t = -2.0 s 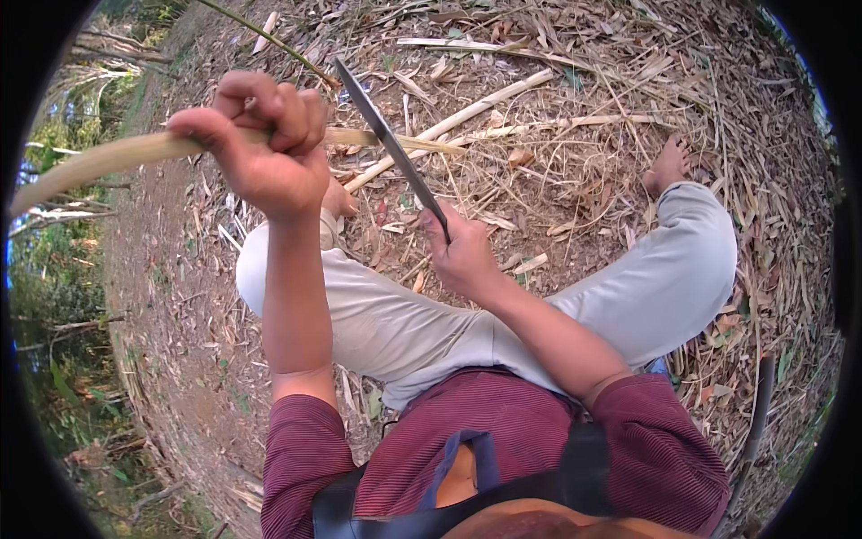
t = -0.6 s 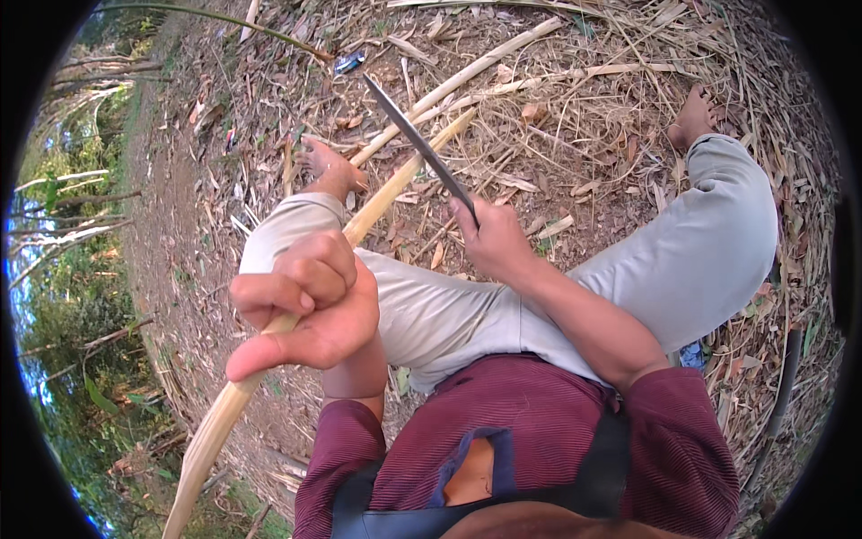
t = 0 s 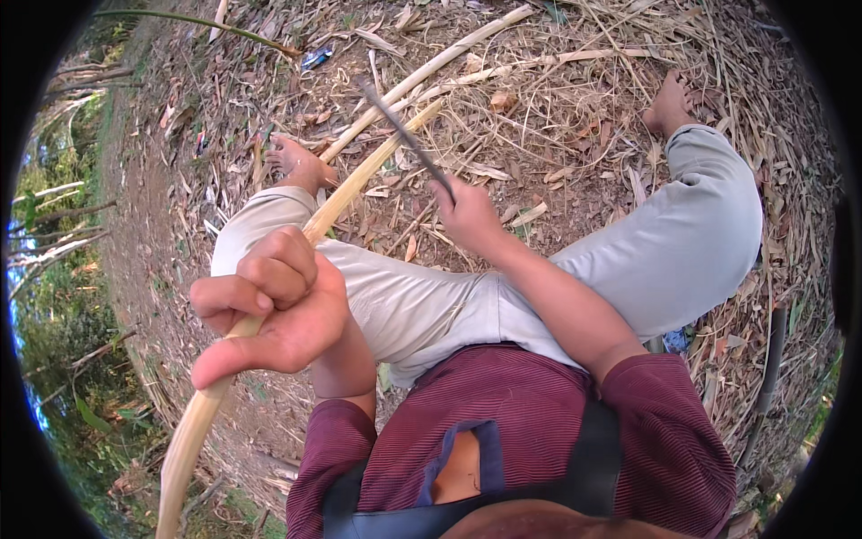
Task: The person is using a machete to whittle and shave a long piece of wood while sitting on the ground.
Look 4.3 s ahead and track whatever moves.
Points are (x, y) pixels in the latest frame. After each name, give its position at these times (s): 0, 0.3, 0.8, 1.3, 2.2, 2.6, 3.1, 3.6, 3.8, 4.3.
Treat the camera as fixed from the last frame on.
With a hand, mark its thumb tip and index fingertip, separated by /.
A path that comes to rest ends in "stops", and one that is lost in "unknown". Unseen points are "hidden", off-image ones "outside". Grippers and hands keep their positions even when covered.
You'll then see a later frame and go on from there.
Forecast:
machete with wooden handle: (422, 156) (453, 160) (440, 157) (375, 291) (404, 192) (398, 180) (416, 143) (375, 192) (432, 152) (390, 162)
long pale bamboo strip: (280, 275) (266, 262) (263, 268) (311, 314) (303, 331) (291, 314) (259, 259) (263, 282) (284, 279) (262, 272)
left hand: (200, 393)/(257, 306) (176, 360)/(227, 283) (197, 411)/(249, 323) (281, 447)/(311, 357) (282, 437)/(302, 362) (257, 420)/(281, 342) (204, 401)/(255, 299) (218, 409)/(267, 332) (252, 423)/(300, 330) (225, 395)/(272, 321)
right hand: (437, 189)/(438, 192) (445, 181)/(446, 196) (441, 187)/(436, 172) (418, 291)/(425, 273) (439, 231)/(444, 227) (433, 212)/(434, 208) (438, 184)/(445, 188) (411, 232)/(415, 226) (443, 201)/(448, 202) (407, 204)/(412, 206)

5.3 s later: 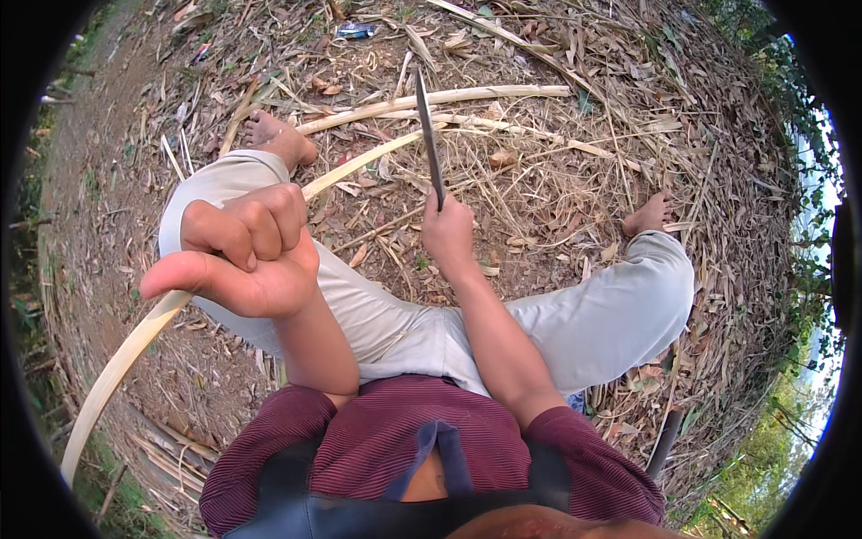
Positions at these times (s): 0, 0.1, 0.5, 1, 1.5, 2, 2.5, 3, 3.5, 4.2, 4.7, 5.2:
machete with wooden handle: (435, 167) (397, 179) (412, 167) (452, 179) (451, 153) (447, 164) (461, 173) (471, 164) (415, 120) (412, 135) (429, 131) (407, 119)
long pale bamboo strip: (256, 226) (252, 230) (249, 222) (247, 211) (235, 207) (228, 221) (319, 15) outside (275, 16) (296, 61) (306, 31) (365, 52)
left hand: (142, 286)/(229, 253) (137, 292)/(226, 262) (132, 272)/(216, 248) (118, 256)/(200, 216) (93, 295)/(155, 264) (67, 366)/(119, 358) unknown
right hand: (430, 191)/(431, 206) (410, 203)/(415, 209) (421, 203)/(425, 205) (446, 203)/(449, 214) (442, 193)/(457, 178) (444, 204)/(459, 173) (453, 204)/(469, 185) (462, 185)/(470, 181) (420, 175)/(427, 160) (412, 193)/(419, 195) (427, 190)/(430, 199) (415, 185)/(417, 193)

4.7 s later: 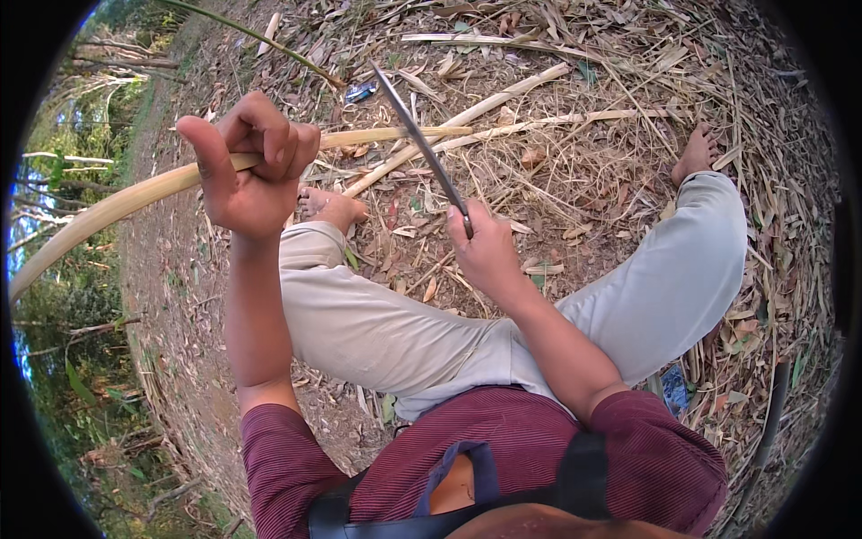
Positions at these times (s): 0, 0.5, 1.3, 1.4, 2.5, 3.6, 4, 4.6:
machete with wooden handle: (436, 164) (410, 163) (463, 162) (462, 159) (453, 165) (471, 172) (470, 174) (416, 173)
long pale bamboo strip: (269, 154) (300, 157) (279, 146) (272, 144) (266, 137) (245, 163) (252, 153) (261, 193)
left hand: (166, 138)/(260, 158) (185, 139)/(290, 161) (182, 112)/(265, 139) (175, 119)/(254, 142) (176, 108)/(236, 134) (169, 145)/(218, 152) (173, 129)/(221, 145) (177, 177)/(229, 188)
right hand: (453, 215)/(461, 222) (436, 215)/(444, 221) (462, 199)/(466, 208) (460, 197)/(465, 205) (453, 206)/(458, 214) (468, 199)/(475, 215) (465, 203)/(471, 215) (430, 222)/(436, 221)

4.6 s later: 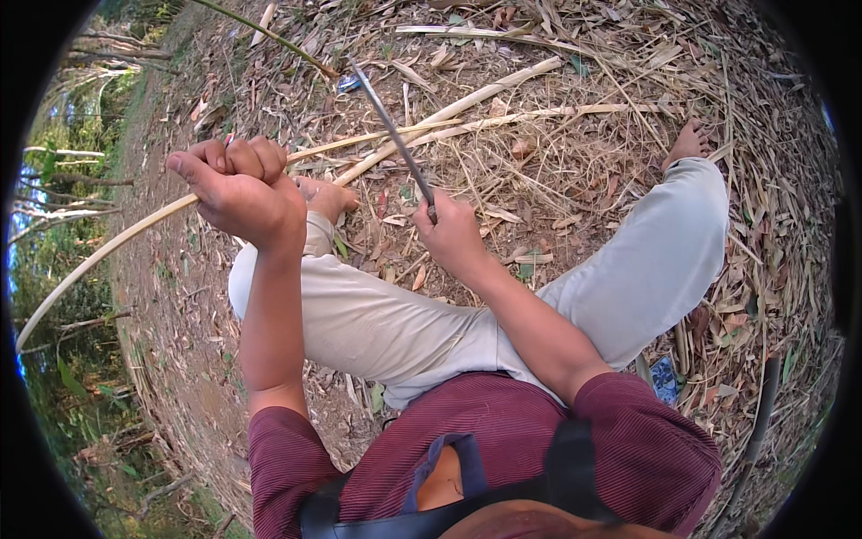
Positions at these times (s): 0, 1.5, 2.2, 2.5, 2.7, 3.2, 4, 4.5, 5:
machete with wooden handle: (408, 159) (451, 160) (438, 158) (446, 164) (416, 167) (404, 173) (463, 163) (436, 167) (379, 184)
long pale bamboo strip: (256, 171) (258, 154) (261, 179) (275, 184) (266, 190) (274, 194) (289, 219) (289, 196) (270, 185)
left hand: (173, 154)/(225, 166) (167, 136)/(215, 145) (156, 175)/(209, 174) (155, 184)/(229, 183) (152, 193)/(234, 188) (165, 190)/(245, 192) (179, 244)/(264, 228) (174, 194)/(249, 198) (162, 187)/(220, 191)
right hand: (421, 208)/(428, 207) (453, 192)/(460, 202) (440, 193)/(448, 198) (451, 201)/(456, 213) (435, 209)/(443, 220) (426, 217)/(432, 222) (457, 201)/(462, 206) (449, 204)/(452, 213) (421, 219)/(429, 223)

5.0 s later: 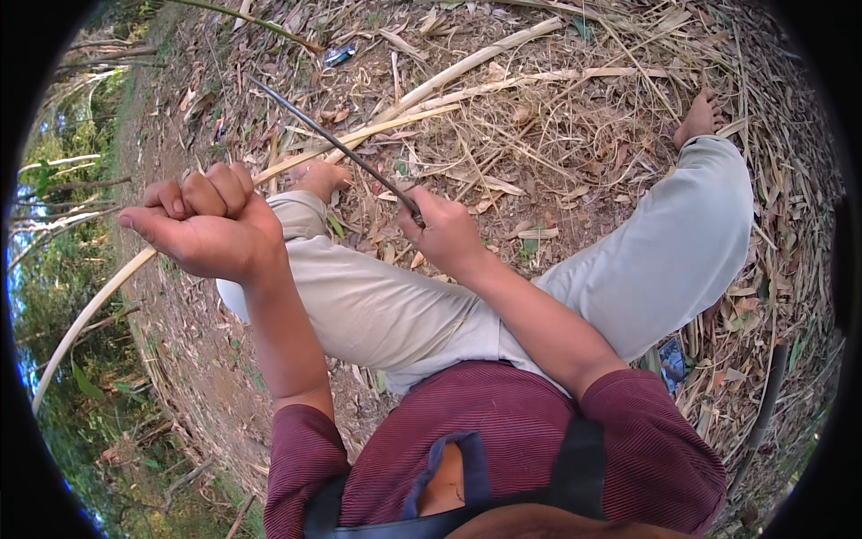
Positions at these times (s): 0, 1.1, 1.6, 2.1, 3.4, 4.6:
machete with wooden handle: (364, 164) (481, 149) (464, 119) outside (398, 106) outside
long pale bamboo strip: (232, 191) (237, 185) (243, 223) (320, 204) (414, 140) (387, 143)
left hand: (121, 217)/(179, 208) (136, 191)/(181, 202) (110, 354)/(127, 333) (266, 376)/(308, 356) (420, 102)/(441, 111) (371, 124)/(404, 143)
right hand: (412, 199)/(421, 202) (468, 176)/(471, 181) (460, 135)/(459, 160) (395, 3)/(411, 7) (463, 83)/(471, 65) (493, 6)/(509, 4)

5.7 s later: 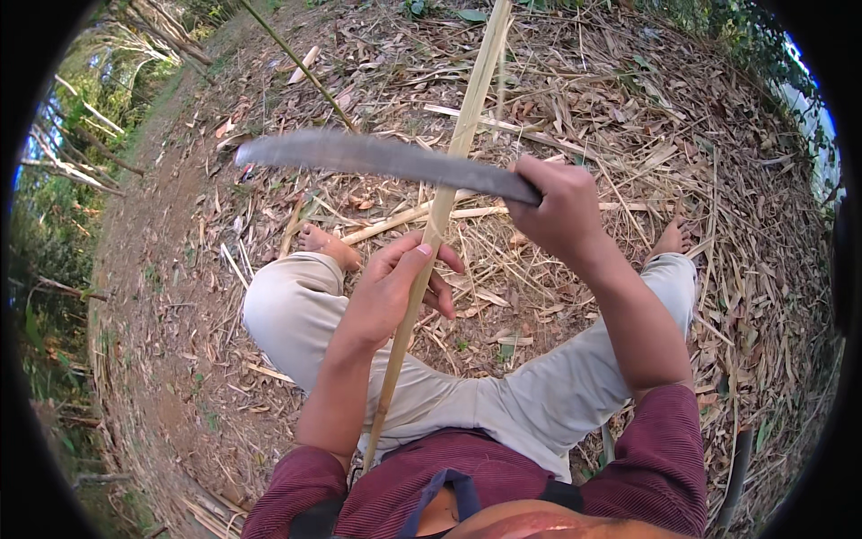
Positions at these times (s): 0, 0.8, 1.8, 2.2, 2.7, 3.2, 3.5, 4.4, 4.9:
machete with wooden handle: (451, 171) (430, 225) (429, 244) (441, 226) (590, 93) (566, 97) (615, 102) (591, 116) (432, 201)
long pale bamboo strip: (431, 245) (443, 261) (446, 282) (441, 276) (407, 291) (445, 293) (445, 303) (472, 299) (437, 250)
left hand: (426, 240)/(449, 252) (464, 237)/(460, 249) (463, 246)/(480, 259) (461, 242)/(466, 261) (413, 260)/(429, 278) (453, 271)/(467, 289) (454, 279)/(467, 295) (458, 303)/(469, 332) (447, 228)/(455, 250)
right hand: (507, 189)/(520, 187) (495, 199)/(503, 198) (495, 227)/(505, 223) (505, 202)/(512, 202) (571, 136)/(578, 155) (531, 119)/(529, 129) (578, 102)/(578, 107) (546, 117)/(542, 134) (484, 208)/(494, 206)

